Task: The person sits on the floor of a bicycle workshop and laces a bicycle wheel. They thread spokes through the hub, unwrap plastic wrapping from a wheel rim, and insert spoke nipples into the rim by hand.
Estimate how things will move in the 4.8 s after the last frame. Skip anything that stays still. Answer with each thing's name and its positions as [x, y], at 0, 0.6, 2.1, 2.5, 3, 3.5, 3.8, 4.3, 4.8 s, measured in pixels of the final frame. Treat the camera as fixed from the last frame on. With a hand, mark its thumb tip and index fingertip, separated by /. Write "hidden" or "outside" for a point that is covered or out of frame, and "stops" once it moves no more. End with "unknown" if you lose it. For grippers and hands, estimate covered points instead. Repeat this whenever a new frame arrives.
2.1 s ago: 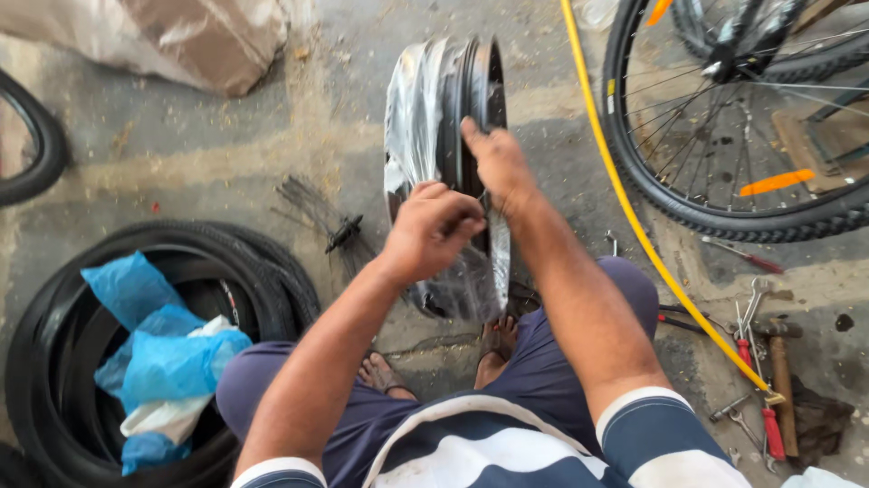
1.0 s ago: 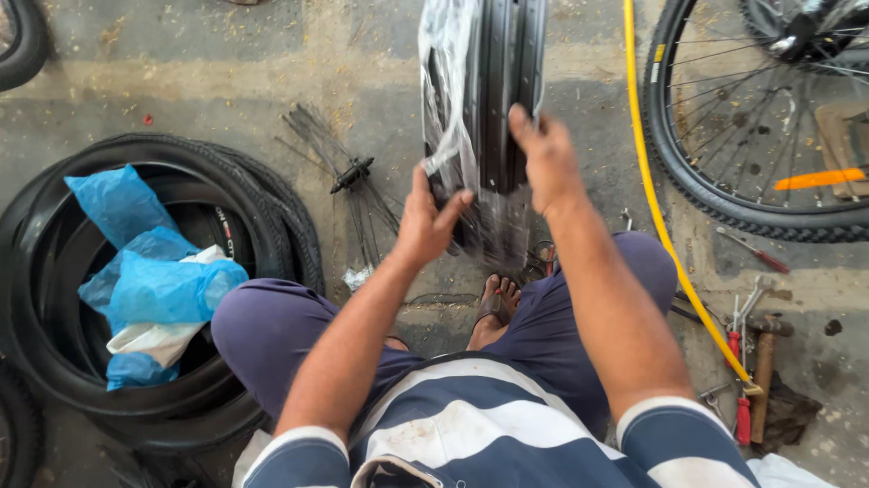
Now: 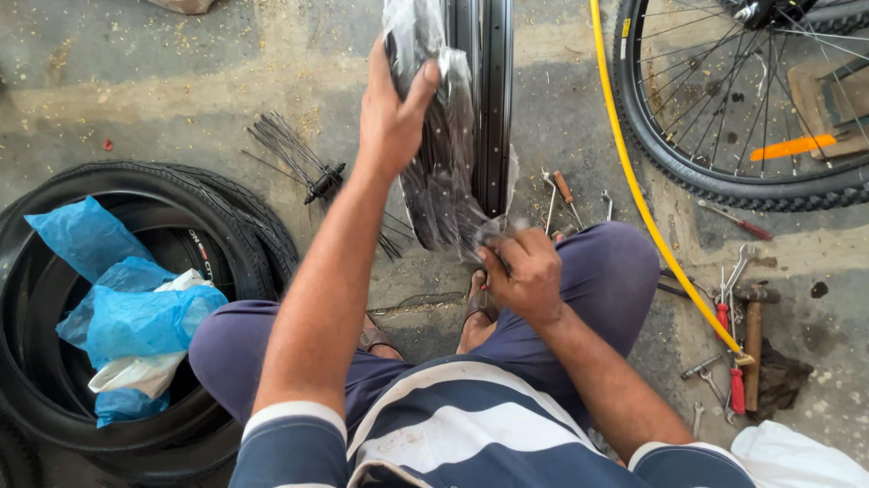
bunch of black wheel rims: [455, 108] [451, 116] [473, 105] [465, 110] [484, 105] [481, 94] [474, 93] [470, 86] [487, 74]
clear plastic wrapping: [441, 136] [430, 130] [459, 125] [457, 111] [444, 139] [449, 186] [447, 199] [438, 177] [439, 115]
left hand: [435, 72]/[387, 29] [450, 207]/[436, 189] [451, 62]/[413, 41] [447, 177]/[440, 171] [480, 89]/[461, 98] [470, 54]/[446, 58] [452, 35]/[433, 42] [446, 68]/[427, 60] [428, 36]/[432, 46]
right hand: [481, 251]/[492, 240] [470, 234]/[486, 213] [483, 253]/[501, 250] [476, 212]/[501, 209] [471, 198]/[488, 188] [479, 262]/[476, 246] [478, 265]/[490, 242] [459, 208]/[478, 186] [446, 213]/[476, 193]

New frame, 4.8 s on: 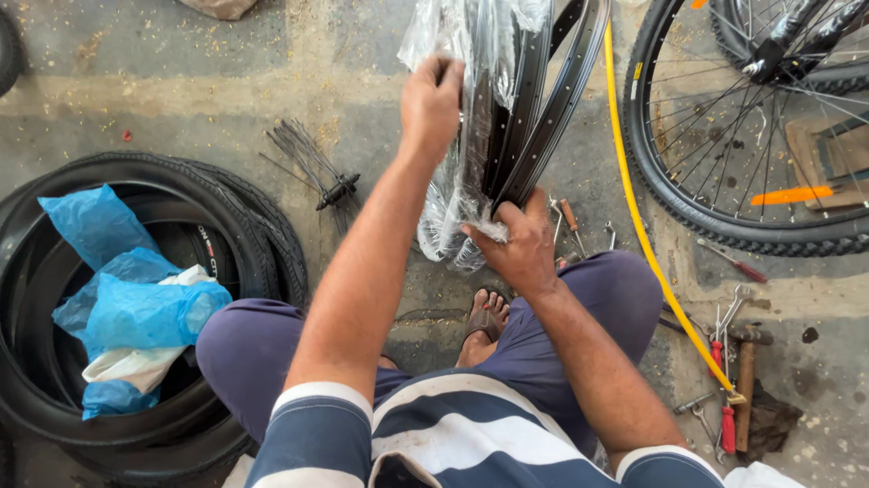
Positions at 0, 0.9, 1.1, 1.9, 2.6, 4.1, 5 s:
bunch of black wheel rims: [513, 102] [508, 75] [477, 84] [487, 88] [499, 119] [495, 143] [485, 132]
clear plastic wrapping: [462, 136] [436, 105] [427, 159] [446, 185] [439, 202] [426, 225] [450, 199]
left hand: [458, 62]/[459, 71] [389, 120]/[403, 114] [427, 158]/[415, 152] [447, 199]/[447, 190] [411, 241]/[409, 233] [360, 286]/[344, 252] [454, 242]/[441, 253]
right hand: [462, 230]/[492, 213] [488, 215]/[513, 207] [486, 208]/[509, 209] [515, 163]/[542, 171] [514, 148]/[547, 155] [519, 148]/[548, 146] [493, 166]/[524, 164]

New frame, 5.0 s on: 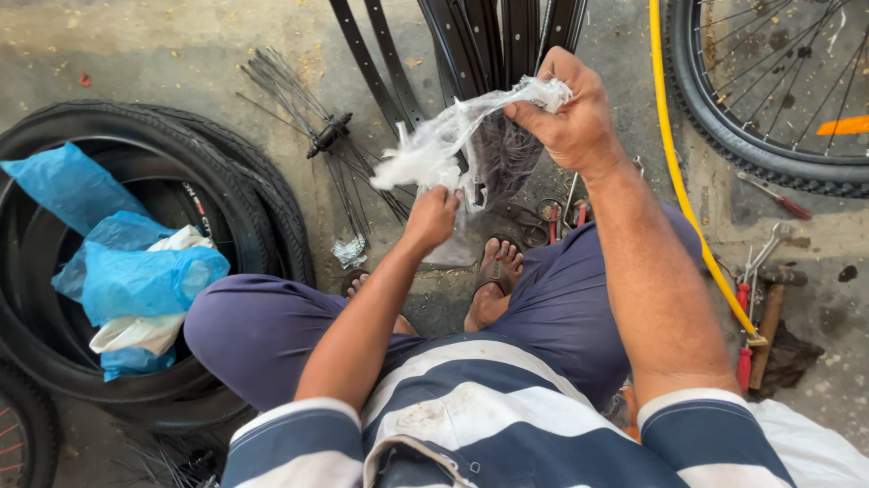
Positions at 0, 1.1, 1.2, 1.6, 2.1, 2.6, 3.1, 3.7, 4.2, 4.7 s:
bunch of black wheel rims: [496, 61] [444, 24] [426, 14] [370, 8] [404, 22] [368, 18] [378, 55] [417, 5] [385, 31] outside
clear plastic wrapping: [455, 142] [444, 161] [436, 152] [445, 165] [403, 165] [386, 181] [370, 211] [300, 288] [252, 231] [459, 155]
left hand: [461, 188]/[447, 200] [471, 165]/[475, 168] [471, 161]/[474, 160] [468, 126]/[494, 139] [433, 157]/[439, 165] [414, 213]/[413, 214] [399, 276]/[351, 244] [240, 433]/[233, 394] [238, 195]/[103, 146] [457, 129]/[378, 62]
right hand: [505, 105]/[544, 101] [471, 109]/outside [463, 116]/outside [397, 81]/outside [421, 70]/outside [386, 56]/outside [391, 54]/outside [430, 19]/outside [392, 85]/outside [396, 64]/outside

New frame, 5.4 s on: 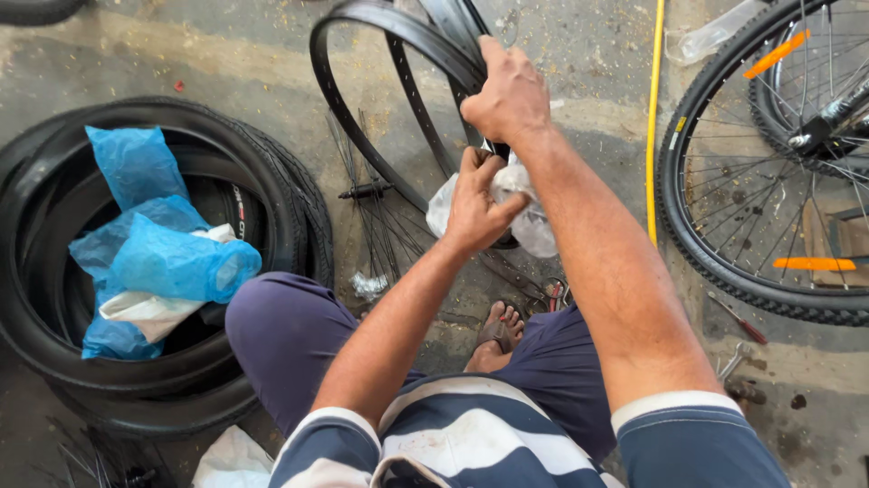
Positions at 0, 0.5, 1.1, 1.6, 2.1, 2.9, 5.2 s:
bunch of black wheel rims: [455, 81] [468, 111] [494, 131] [521, 152] [517, 158] [487, 121] [768, 171]
clear plastic wrapping: [500, 206] [463, 224] [476, 313] [430, 297] [384, 263] [451, 224] [453, 219]
left hand: [512, 196]/[503, 169] [487, 237]/[484, 221] [437, 369]/[437, 345] [429, 243]/[415, 244] [347, 206]/[342, 230] [503, 113]/[490, 103] [466, 122]/[461, 113]
right hand: [480, 101]/[490, 37] [468, 98]/[492, 37] [492, 73]/[505, 72] [514, 89]/[528, 97] [518, 109]/[530, 104] [477, 180]/[509, 114] [867, 180]/outside

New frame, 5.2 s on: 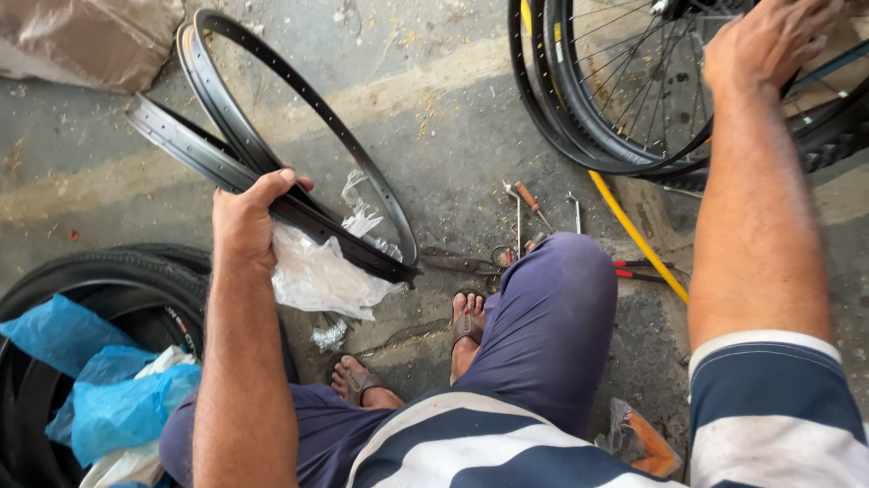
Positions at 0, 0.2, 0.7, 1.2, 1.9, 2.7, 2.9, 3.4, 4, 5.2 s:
bunch of black wheel rims: [652, 47] [656, 44] [635, 41] [641, 39] [579, 79] stops
black wheel rim: [272, 192] [272, 189] [272, 193] [281, 196] [270, 186] [281, 186] [279, 188] [281, 200] [264, 197] [394, 164]
black wheel rim: [301, 142] [302, 141] [303, 144] [305, 145] [395, 123] [598, 62] [603, 60] [564, 86] stops
clear plastic wrapping: [330, 271] [329, 272] [328, 270] [327, 272] [322, 273] [324, 279] [316, 283] [290, 302] [291, 263] [363, 235]
small clear plastic scrap: [354, 187] [354, 187] [354, 187] [354, 187] [354, 187] [354, 187] [354, 187] [354, 187] [349, 190] [444, 148]
left hand: [287, 177]/[282, 167] [288, 179]/[283, 169] [288, 180]/[283, 171] [293, 180]/[294, 171] [298, 187]/[267, 173] [309, 194]/[285, 173] [303, 197]/[279, 175] [288, 208]/[267, 189] [293, 240]/[277, 218] [426, 249]/[423, 253]
right hand: [753, 12]/outside [726, 24]/outside [686, 13]/outside [614, 27]/outside [439, 96]/[462, 105] [668, 70]/[716, 27] [670, 81]/[732, 27] [524, 111]/[529, 70] [363, 205]/[343, 188] [464, 157]/[462, 146]

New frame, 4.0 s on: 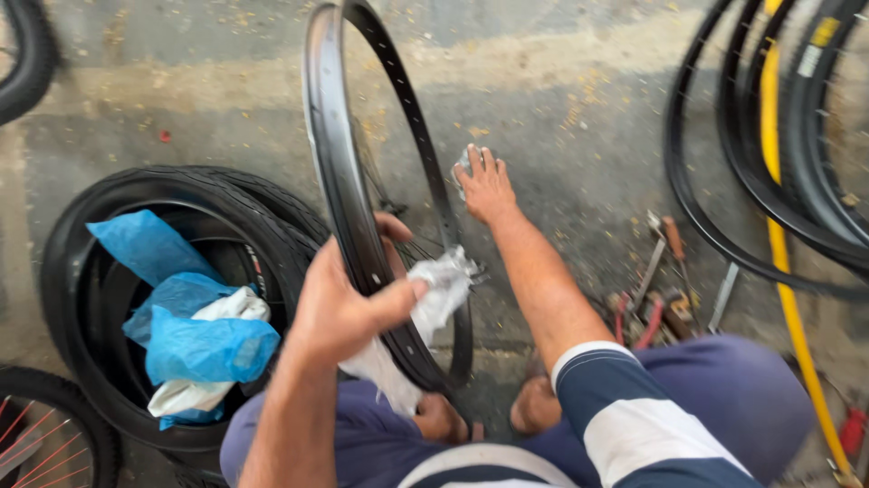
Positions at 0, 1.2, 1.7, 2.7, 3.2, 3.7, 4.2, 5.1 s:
black wheel rim: [390, 197] [518, 144] stops
clear plastic wrapping: [414, 312] [460, 218] [548, 291] [438, 290] [538, 283] [662, 314] [805, 350] [467, 408]
small clear plastic scrap: [463, 169] [646, 207] [605, 214] hidden hidden hidden hidden hidden
blue plastic bag: [210, 348] [210, 348] [210, 348] [210, 348] [210, 348] [210, 348] [204, 335] [430, 371]
left hand: [425, 287]/[406, 242] [526, 256]/[520, 258] [594, 242]/[568, 239] [378, 239]/[382, 223] [545, 308]/[526, 260] [219, 400]/[227, 389] [192, 335]/[181, 326] [452, 419]/[454, 370]
right hand: [469, 186]/[452, 159] [646, 203]/[652, 191] [618, 207]/[616, 196] [481, 361]/[485, 305] [556, 285]/[531, 255] [688, 292]/[705, 266] [782, 364]/[794, 340] [457, 433]/[465, 379]

